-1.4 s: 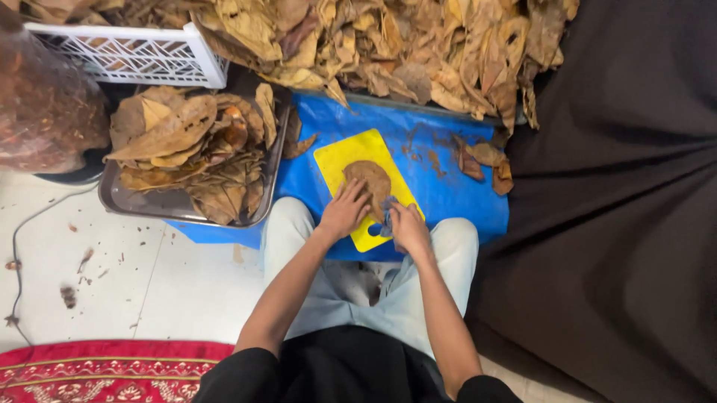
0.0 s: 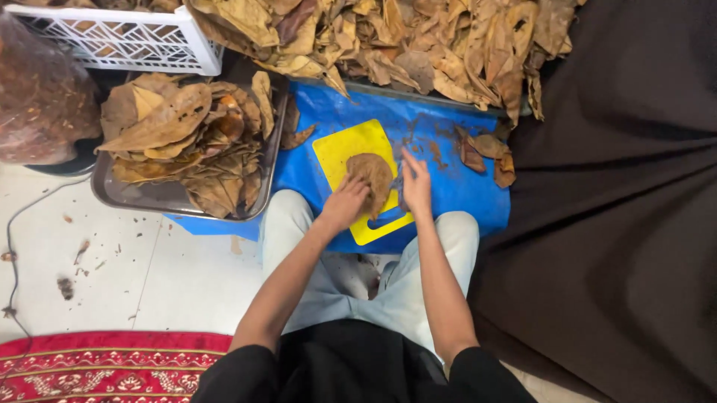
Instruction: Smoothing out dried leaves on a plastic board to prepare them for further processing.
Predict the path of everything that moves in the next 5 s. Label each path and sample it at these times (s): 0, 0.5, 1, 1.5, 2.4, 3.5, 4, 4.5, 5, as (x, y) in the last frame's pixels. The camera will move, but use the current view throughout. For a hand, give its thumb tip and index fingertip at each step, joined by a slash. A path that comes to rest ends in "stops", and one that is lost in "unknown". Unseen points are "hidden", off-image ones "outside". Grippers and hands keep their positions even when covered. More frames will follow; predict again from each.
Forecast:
dried brown leaf: (371, 180) (365, 178) (366, 183) (389, 183) (378, 184) (388, 193) (376, 194) (386, 197) (385, 200)
stained blue-grey cloth: (401, 186) (365, 172) (361, 143) (378, 187) (376, 140) (363, 182) (388, 178) (435, 165) (441, 182)
left hand: (360, 207)/(368, 191) (383, 225)/(380, 204) (380, 222)/(380, 200) (371, 220)/(374, 202) (379, 223)/(372, 198) (364, 213)/(367, 195) (365, 213)/(369, 195) (358, 203)/(371, 176) (364, 199)/(368, 178)
right hand: (404, 163)/(403, 147) (366, 179)/(356, 168) (362, 145)/(355, 133) (378, 184)/(371, 170) (378, 147)/(376, 128) (366, 183)/(356, 170) (391, 181)/(385, 164) (420, 174)/(430, 167) (393, 193)/(392, 181)

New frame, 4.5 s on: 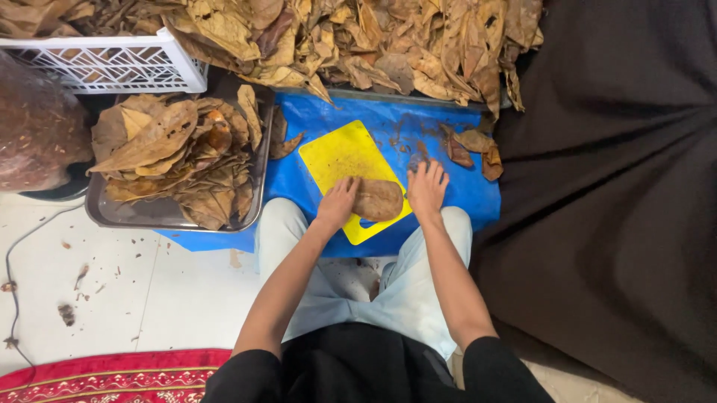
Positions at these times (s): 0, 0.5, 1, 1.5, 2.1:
dried brown leaf: (375, 199) (375, 202) (362, 160) (360, 172) (362, 169)
stained blue-grey cloth: (419, 163) (426, 179) stops
left hand: (348, 207)/(359, 180) (355, 203)/(356, 183) (343, 166)/(348, 161) (344, 195)/(349, 191) (337, 194)/(344, 188)
right hand: (407, 174)/(415, 167) (382, 195)/(380, 183) (378, 167)/(377, 167) (363, 187)/(365, 182) (360, 184)/(363, 174)

